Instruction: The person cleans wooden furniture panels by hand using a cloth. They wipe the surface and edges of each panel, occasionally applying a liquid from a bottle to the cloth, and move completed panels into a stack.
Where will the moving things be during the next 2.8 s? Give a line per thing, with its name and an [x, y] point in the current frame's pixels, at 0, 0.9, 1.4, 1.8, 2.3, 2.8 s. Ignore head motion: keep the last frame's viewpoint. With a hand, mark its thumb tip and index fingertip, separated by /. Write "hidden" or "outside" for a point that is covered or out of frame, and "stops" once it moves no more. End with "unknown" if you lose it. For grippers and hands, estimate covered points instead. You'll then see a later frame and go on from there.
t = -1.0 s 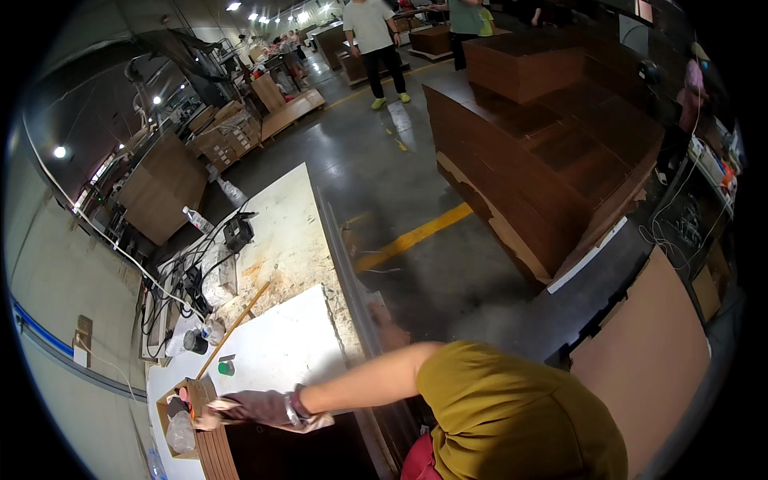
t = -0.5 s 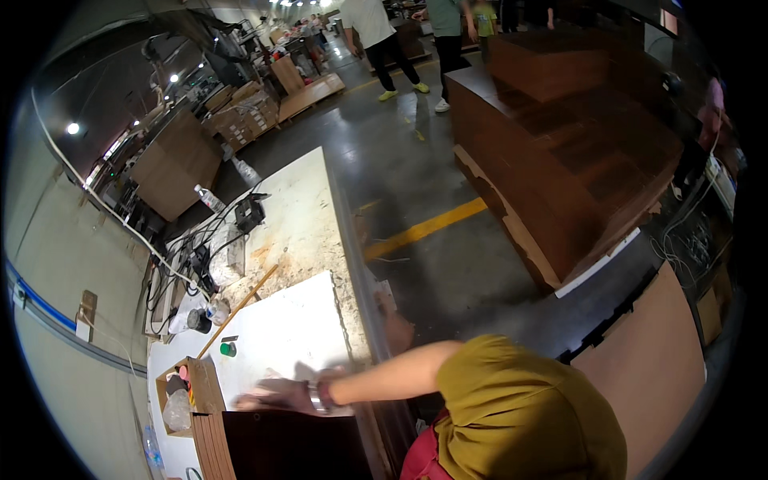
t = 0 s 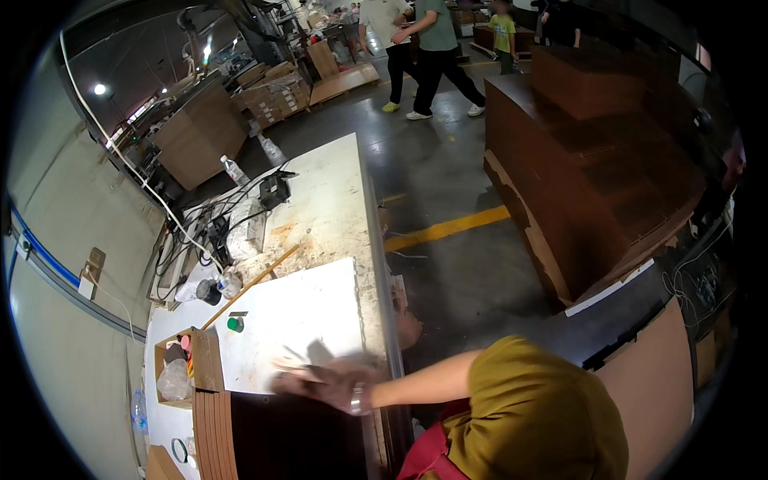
stained wiping cloth: [324, 379] [316, 378] [330, 378] [313, 387] [345, 374] [337, 369]
stack of dark brown wooden panels: [282, 438] [282, 449] [283, 449] [287, 456] [284, 451] [281, 464]
right hand: [296, 373]/[277, 357] [276, 392]/[270, 389] [291, 397]/[286, 398] [284, 402]/[269, 400] [318, 398]/[314, 396] [303, 397]/[282, 383]

